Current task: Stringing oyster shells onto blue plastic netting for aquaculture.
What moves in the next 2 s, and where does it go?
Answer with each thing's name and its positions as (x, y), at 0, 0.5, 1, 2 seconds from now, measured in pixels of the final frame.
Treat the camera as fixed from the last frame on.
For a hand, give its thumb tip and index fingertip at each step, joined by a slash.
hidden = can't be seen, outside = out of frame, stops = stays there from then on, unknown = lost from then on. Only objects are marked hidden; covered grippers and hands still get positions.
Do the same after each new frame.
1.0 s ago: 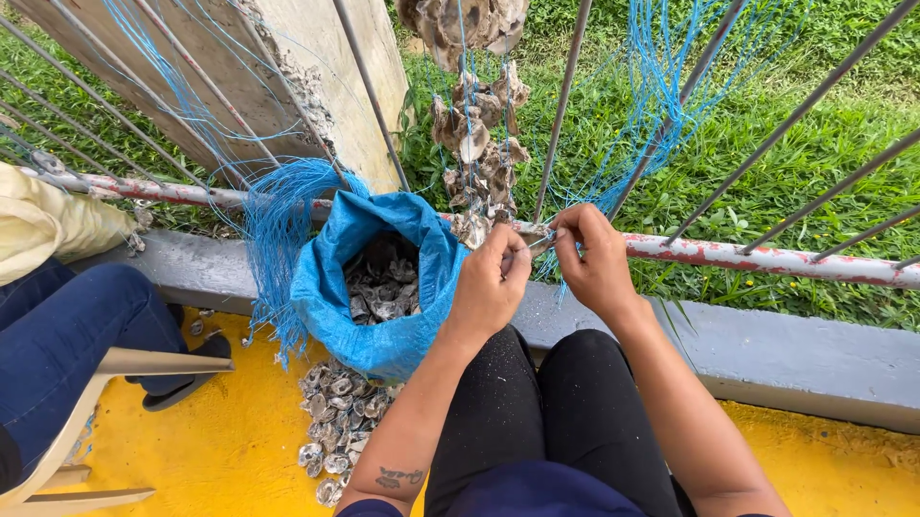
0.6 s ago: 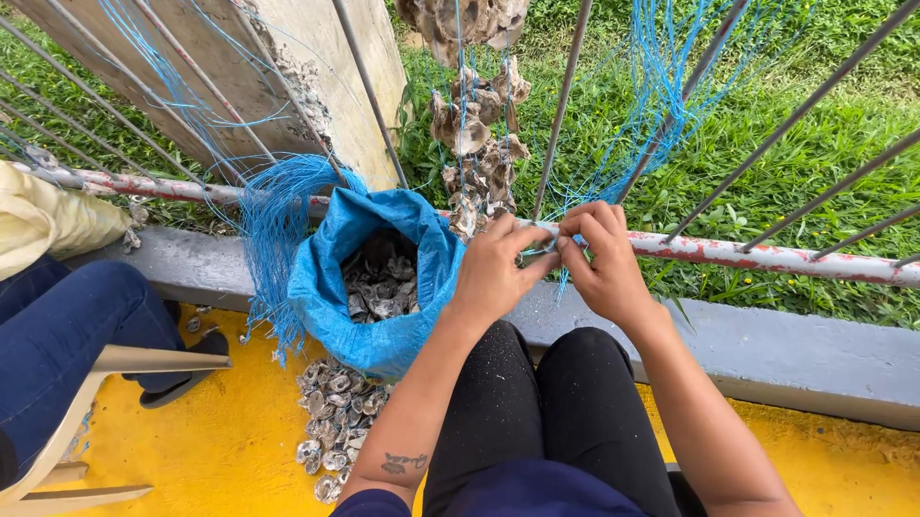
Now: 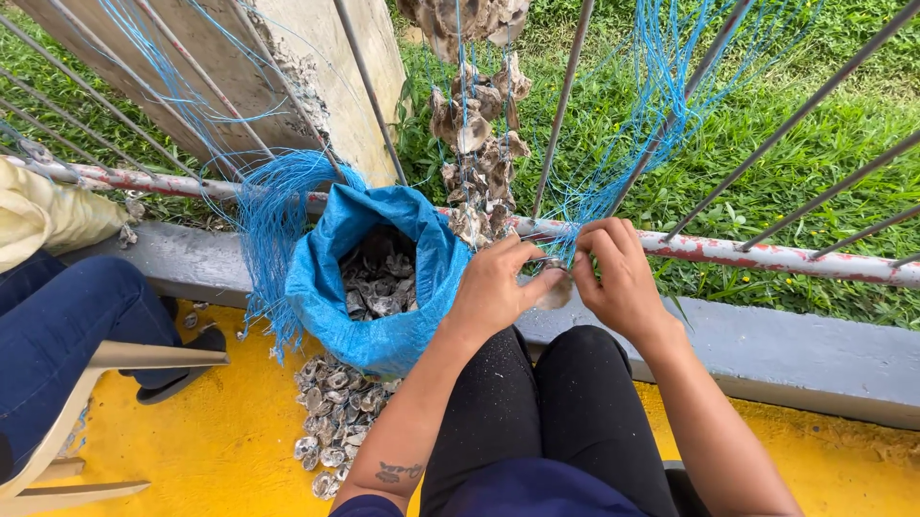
small gray oyster shell: (555, 289) (568, 260) (564, 285) (563, 288)
thin blue plastic string: (556, 261) (547, 243) (562, 263) (551, 250)
left hand: (560, 277)/(543, 258) (530, 247)/(522, 251) (569, 279)/(567, 262) (540, 252)/(526, 254)
right hand: (577, 256)/(583, 248) (582, 256)/(588, 248) (577, 269)/(581, 263) (577, 275)/(581, 268)

